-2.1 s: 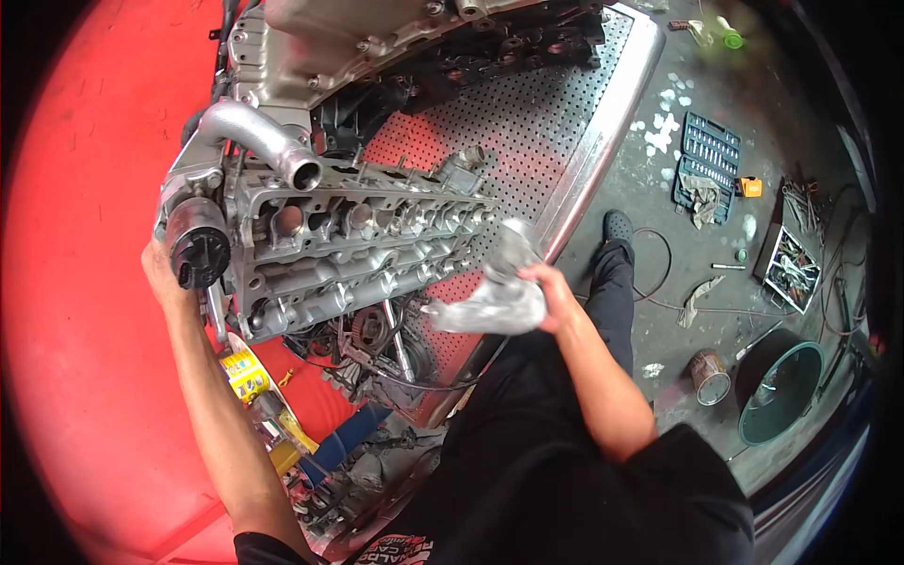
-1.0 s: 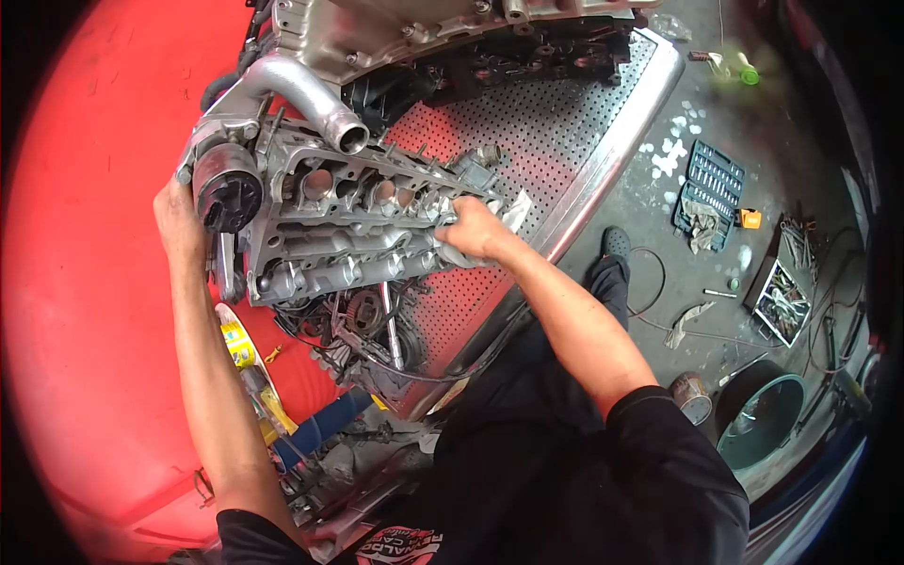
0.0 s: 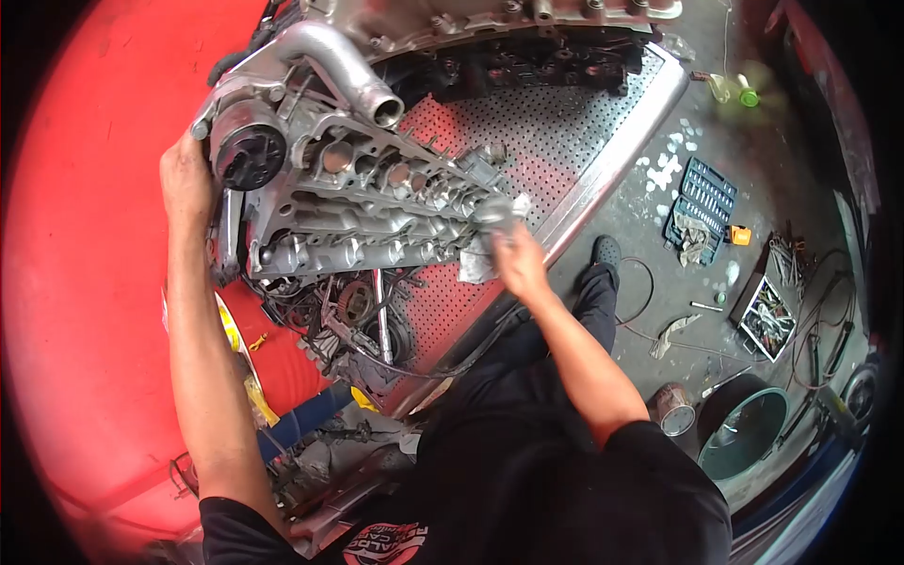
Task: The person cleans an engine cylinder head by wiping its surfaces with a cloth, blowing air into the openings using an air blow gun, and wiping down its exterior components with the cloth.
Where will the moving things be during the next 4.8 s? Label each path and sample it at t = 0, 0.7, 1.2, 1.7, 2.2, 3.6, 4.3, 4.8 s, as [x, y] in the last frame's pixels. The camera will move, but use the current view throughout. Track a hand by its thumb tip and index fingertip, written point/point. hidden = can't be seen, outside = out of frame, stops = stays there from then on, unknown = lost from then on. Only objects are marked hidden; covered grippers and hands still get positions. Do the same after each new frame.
grey-white cloth rag: [489, 233] [490, 252] [482, 252] [494, 252] [480, 262] [475, 251] [483, 236] [516, 257]
right hand: [496, 236]/[499, 222] [505, 239]/[488, 233] [472, 225]/[474, 213] [503, 249]/[500, 239] [483, 226]/[482, 218] [502, 236]/[493, 220] [490, 234]/[495, 215] [555, 259]/[547, 252]

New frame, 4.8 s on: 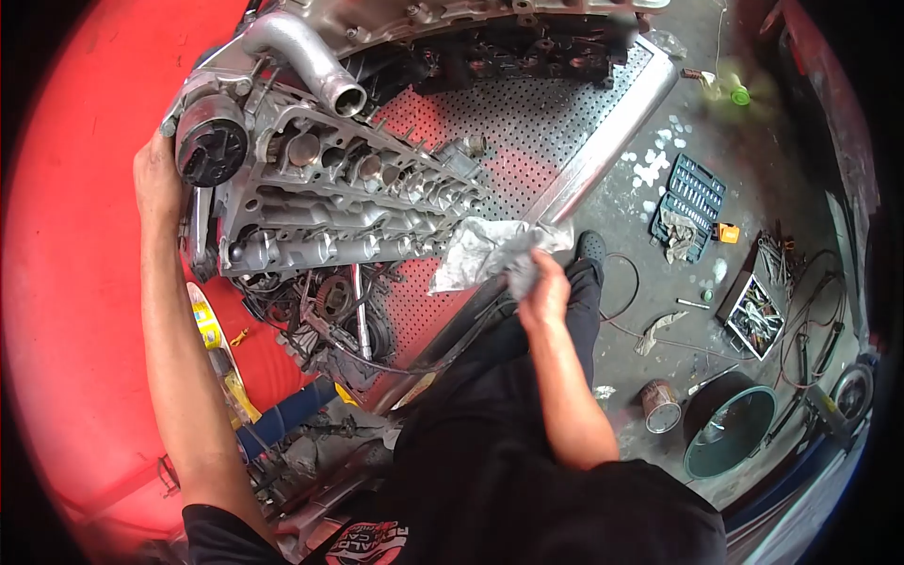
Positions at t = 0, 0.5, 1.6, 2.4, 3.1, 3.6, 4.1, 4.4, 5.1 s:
grey-white cloth rag: [494, 251] [462, 244] [439, 248] [437, 302] [320, 248] [311, 366] [203, 161] [183, 179] [177, 163]
aluminium engine cylinder head: [318, 191] [315, 190] [291, 197] [293, 198] [271, 201] [248, 205] [272, 216] [276, 221] [255, 189]
left hand: [163, 122]/[190, 130] [163, 118]/[187, 137] [165, 122]/[184, 141] [169, 123]/[192, 131] [164, 136]/[186, 134] [153, 140]/[181, 148] [170, 159]/[176, 145] [166, 162]/[170, 159] [316, 317]/[307, 330]
right hand: [534, 254]/[526, 247] [468, 217]/[473, 200] [436, 275]/[431, 263] [422, 261]/[439, 250] [311, 289]/[295, 273] [240, 252]/[218, 209] [141, 159]/[162, 149] [125, 174]/[152, 165] [147, 125]/[180, 126]

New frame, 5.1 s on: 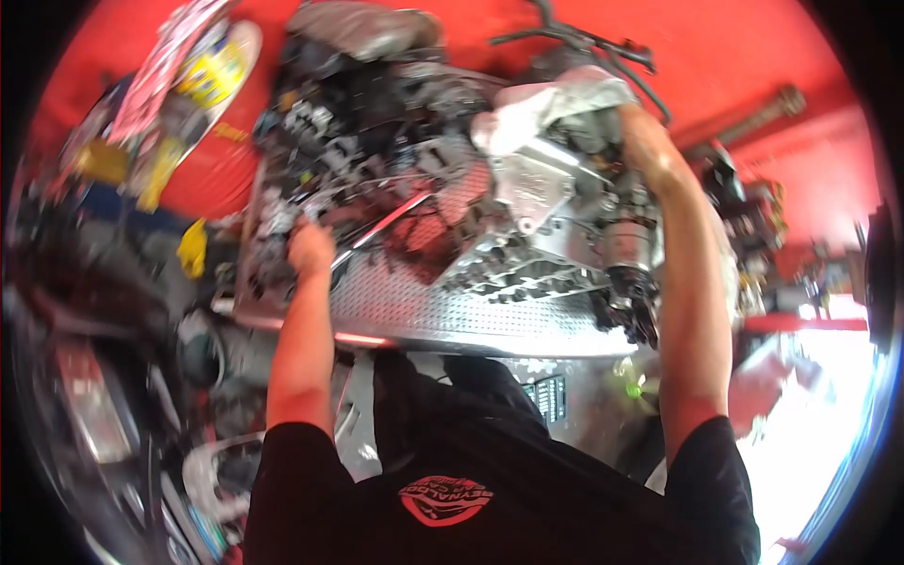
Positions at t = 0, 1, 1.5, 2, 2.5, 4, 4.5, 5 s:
grey-white cloth rag: [548, 106] [530, 104] [557, 103] [538, 111] [538, 97] [529, 103] stops
aluminium engine cylinder head: [551, 226] [540, 233] [544, 229] [546, 234] [546, 236] [540, 232] [537, 240] [530, 237]
metal air blow gun with hose: [328, 195] [321, 204] [252, 279] [391, 475] [402, 434] [495, 409] [479, 413] [482, 466]
left hand: [325, 225]/[302, 221] [319, 223]/[320, 221] [269, 311]/[258, 288] [386, 539]/[374, 489] [396, 485]/[390, 468] [483, 469]/[461, 459] [479, 472]/[458, 455] [478, 519]/[457, 495]
right hand: [612, 98]/[585, 113] [580, 103]/[572, 116] [600, 127]/[578, 112] [583, 135]/[559, 110] [586, 141]/[564, 127] [587, 134]/[563, 111] [586, 145]/[563, 126] [583, 134]/[566, 118]

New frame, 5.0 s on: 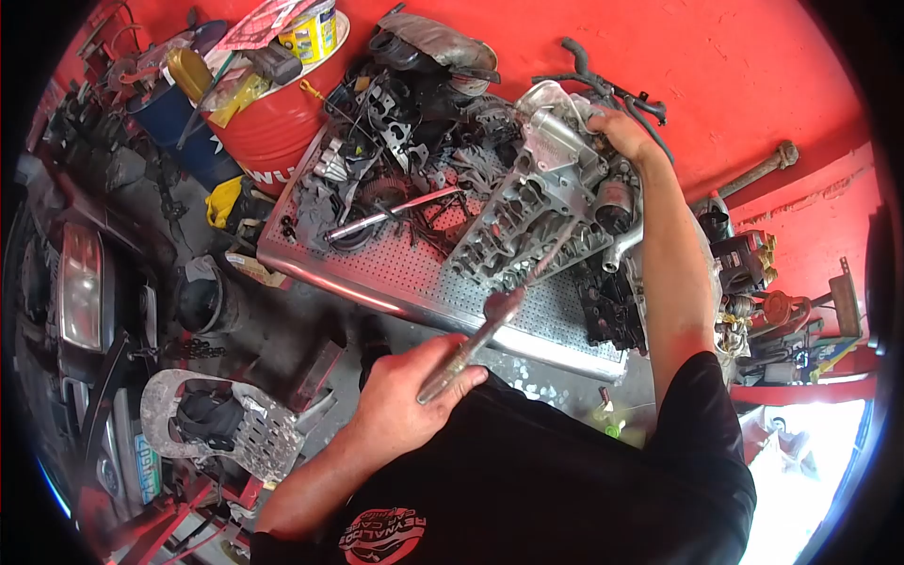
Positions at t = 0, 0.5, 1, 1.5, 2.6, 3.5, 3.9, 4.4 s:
grey-white cloth rag: [554, 102] [552, 102] [555, 100] [557, 102] [559, 106] [640, 99] [557, 196] [556, 183]
aluminium engine cylinder head: [544, 198] [542, 201] [548, 193] [553, 191] [548, 192] [554, 198] [574, 188] [579, 201]
metal air blow gun with hose: [494, 318] [496, 336] [449, 287] [475, 172] [387, 132] hidden hidden hidden
left hand: [484, 373]/[466, 347] [483, 389]/[467, 375] [428, 348]/[416, 321] [445, 212]/[427, 198] [368, 145]/[369, 145] [587, 137]/[567, 131] stops
right hand: [589, 124]/[580, 117] [586, 122]/[583, 129] [591, 127]/[581, 118] [590, 129]/[578, 116] [592, 131]/[583, 121] [654, 122]/[649, 111] [528, 216]/[534, 206] [536, 217]/[541, 208]

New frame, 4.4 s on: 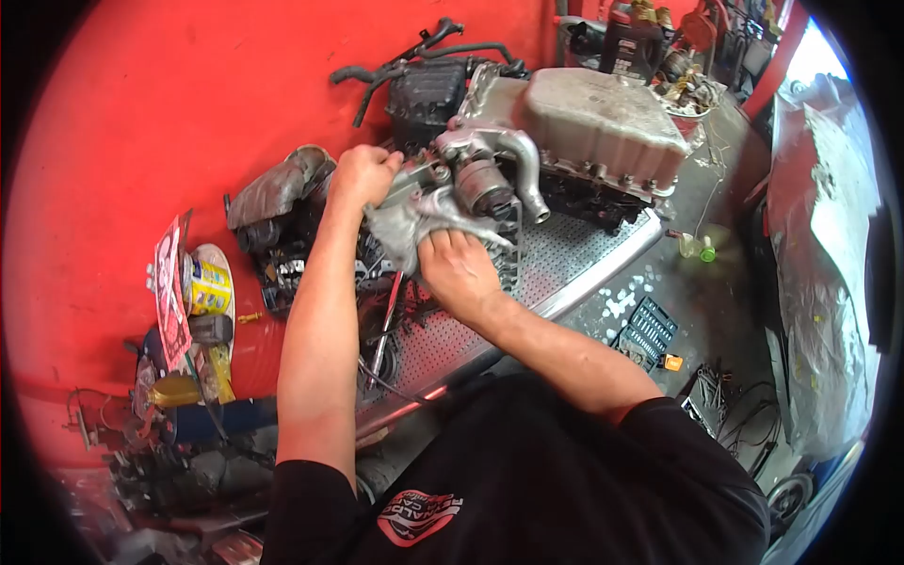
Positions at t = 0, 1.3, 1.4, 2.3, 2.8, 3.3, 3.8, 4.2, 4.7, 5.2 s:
grey-white cloth rag: [421, 223] [594, 160] [557, 134] [531, 147] [553, 189] [603, 173] [552, 177] [577, 185] [604, 268] [562, 188]
aluminium engine cylinder head: [459, 198] [466, 240] [459, 238] [468, 244] [459, 241] [466, 242] [462, 243] [462, 246] [466, 245] [468, 254]
left hand: [401, 158]/[391, 166] [406, 181]/[397, 189] [411, 185]/[400, 193] [413, 192]/[399, 206] [405, 181]/[394, 192] [411, 190]/[398, 197] [406, 185]/[395, 193] [409, 188]/[400, 195] [413, 183]/[401, 194] [412, 193]/[400, 200]
right hand: [439, 263]/[435, 252] [603, 204]/[601, 159] [547, 198]/[541, 149] [531, 167]/[514, 147] [514, 168]/[524, 148] [605, 204]/[591, 206] [559, 159]/[528, 159] [584, 167]/[562, 161] [622, 258]/[607, 253] [550, 182]/[531, 174]

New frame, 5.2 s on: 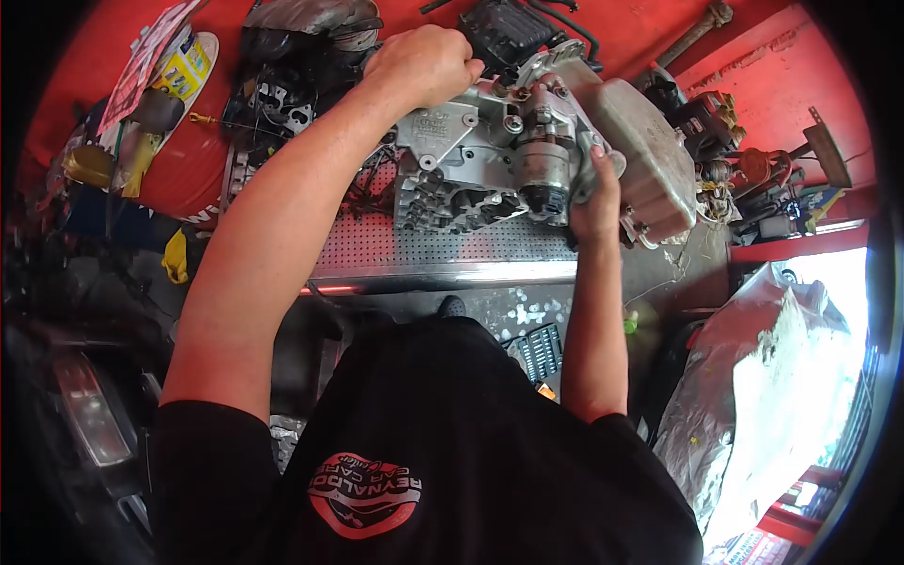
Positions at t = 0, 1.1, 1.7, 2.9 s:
grey-white cloth rag: [596, 167] [532, 243] [500, 357] [442, 79]
aluminium engine cylinder head: [480, 158] hidden [477, 167] [487, 191]
right hand: [593, 153]/[575, 138] [554, 218]/[566, 214] [493, 323]/[502, 321] [475, 53]/[443, 66]

